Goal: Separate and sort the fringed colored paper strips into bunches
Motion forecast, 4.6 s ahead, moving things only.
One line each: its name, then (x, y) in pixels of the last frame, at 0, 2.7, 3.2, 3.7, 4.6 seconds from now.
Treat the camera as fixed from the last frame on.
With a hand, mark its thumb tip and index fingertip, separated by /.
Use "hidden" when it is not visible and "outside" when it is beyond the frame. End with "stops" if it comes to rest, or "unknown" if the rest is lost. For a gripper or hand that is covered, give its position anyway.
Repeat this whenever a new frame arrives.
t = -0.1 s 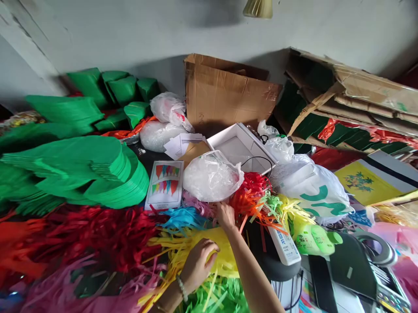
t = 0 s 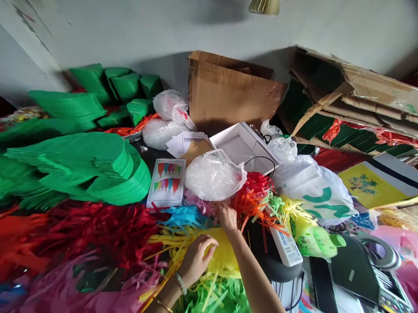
tangled bundle of white strings: hidden (235, 255) (228, 236) (208, 221) (185, 217)
left hand: (212, 247)/(218, 248) (215, 253)/(216, 250) (219, 230)/(226, 232) (205, 216)/(211, 212) (228, 268)/(236, 242)

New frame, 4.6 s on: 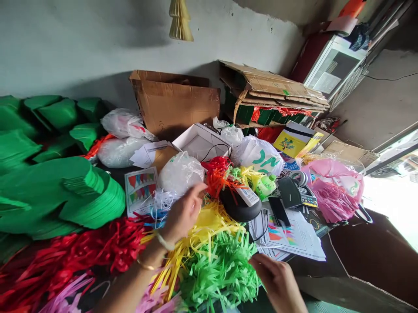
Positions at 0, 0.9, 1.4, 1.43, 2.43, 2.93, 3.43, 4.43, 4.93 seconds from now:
single white string: (229, 239) (234, 254) (221, 244) (221, 243) (228, 208) (220, 204) (204, 224) (206, 215) (210, 220)
orange fringed paper tassel: (217, 180) (217, 180) (217, 180) (217, 180) (218, 182) (204, 207) (207, 227) (202, 231) (203, 229)
left hand: (200, 205)/(203, 192) (191, 266)/(192, 276) (189, 253)/(193, 258) (195, 252)/(199, 257) (210, 190)/(209, 187) (198, 210)/(200, 211) (188, 217)/(185, 218) (206, 226)/(211, 220) (208, 224)/(212, 220)

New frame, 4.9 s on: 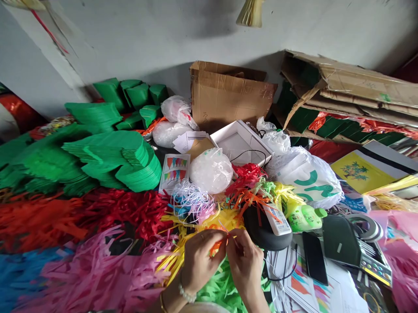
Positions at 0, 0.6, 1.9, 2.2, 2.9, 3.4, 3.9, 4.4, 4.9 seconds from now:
single white string: (227, 237) (226, 236) (224, 245) (180, 223) (224, 233) (224, 234) (213, 238) (210, 238) (218, 217)
orange fringed paper tassel: (217, 243) (218, 245) (215, 262) (222, 259) (238, 254) stops
blue fringed paper tassel: (182, 210) (182, 210) (182, 210) (182, 210) (182, 210) (182, 210) (181, 207) (178, 201) (212, 232)
left hand: (224, 241)/(229, 238) (217, 234)/(217, 234) (211, 235)/(216, 235) (141, 205)/(143, 203) (213, 226)/(217, 231) (200, 210)/(204, 204) (171, 203)/(172, 209) (160, 192)/(161, 195) (203, 223)/(209, 232)
right hand: (231, 238)/(229, 241) (236, 240)/(232, 244) (230, 250)/(229, 253) unknown

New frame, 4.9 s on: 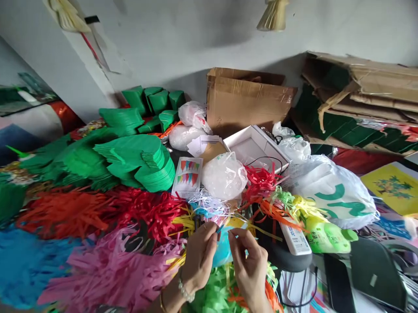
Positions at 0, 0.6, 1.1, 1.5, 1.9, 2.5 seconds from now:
single white string: (230, 229) (237, 238) (253, 244) (255, 241) (256, 247) (237, 251)
blue fringed paper tassel: (223, 243) (229, 255) (226, 259) (223, 252) (230, 243) (226, 247)
left hand: (215, 234)/(220, 244) (221, 242)/(227, 248) (226, 244)/(227, 237) (224, 237)/(225, 234) (224, 244)/(227, 241) (229, 250)/(230, 253)
right hand: (231, 237)/(229, 240) (230, 238)/(229, 240) (233, 236)/(232, 238) (233, 247)/(234, 269) (224, 257)/(234, 279) (226, 258)/(236, 274)

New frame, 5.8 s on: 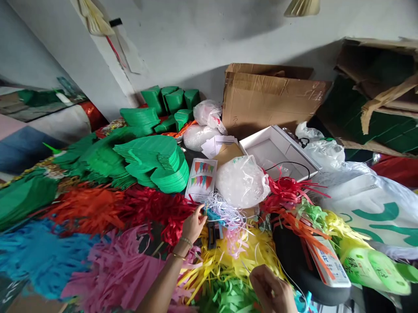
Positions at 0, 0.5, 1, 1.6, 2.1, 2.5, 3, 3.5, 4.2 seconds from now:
single white string: hidden (265, 253) (274, 255) (276, 266) (278, 278) (259, 275) (261, 280) (256, 283) (260, 284)
red fringed paper tassel: (286, 193) (286, 192) (287, 200) (261, 276) (240, 291) outside outside outside (238, 311)
left hand: (204, 217)/(205, 209) (270, 213)/(270, 208) (273, 205)/(269, 211) (214, 239)/(210, 227) (242, 265)/(245, 260) (253, 278)/(253, 274) (252, 275)/(251, 286) (250, 287)/(252, 278) (250, 277)/(251, 271)
right hand: (251, 276)/(254, 288) (269, 268)/(269, 282) (282, 267)/(277, 276) (267, 297)/(257, 293) (283, 308)/(275, 309) (260, 282)/(257, 286) (262, 284)/(253, 286) (258, 295)/(255, 291) (264, 285)/(260, 274)

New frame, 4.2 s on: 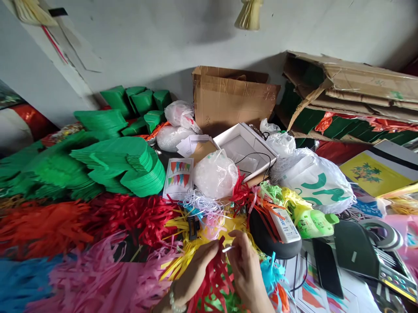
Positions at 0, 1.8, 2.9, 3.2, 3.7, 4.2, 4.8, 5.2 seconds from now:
single white string: (227, 249) (169, 263) (225, 243) (225, 234) (227, 222) (208, 236) (225, 229) (228, 256)
red fringed paper tassel: (214, 280) (223, 278) stops
pink fringed paper tassel: (214, 226) (214, 226) (203, 215) (200, 224) (185, 216) (193, 229) (211, 228) (212, 263)
left hand: (219, 246)/(223, 243) (120, 228)/(125, 232) (202, 212)/(205, 212) (201, 220)/(202, 221) (179, 209)/(180, 210) unknown
right hand: (231, 248)/(228, 242) (237, 257)/(235, 252) (233, 237)/(234, 246) (218, 227)/(220, 235) (230, 213)/(229, 214) (210, 233)/(210, 241) (229, 235)/(227, 242) (230, 238)/(232, 252)

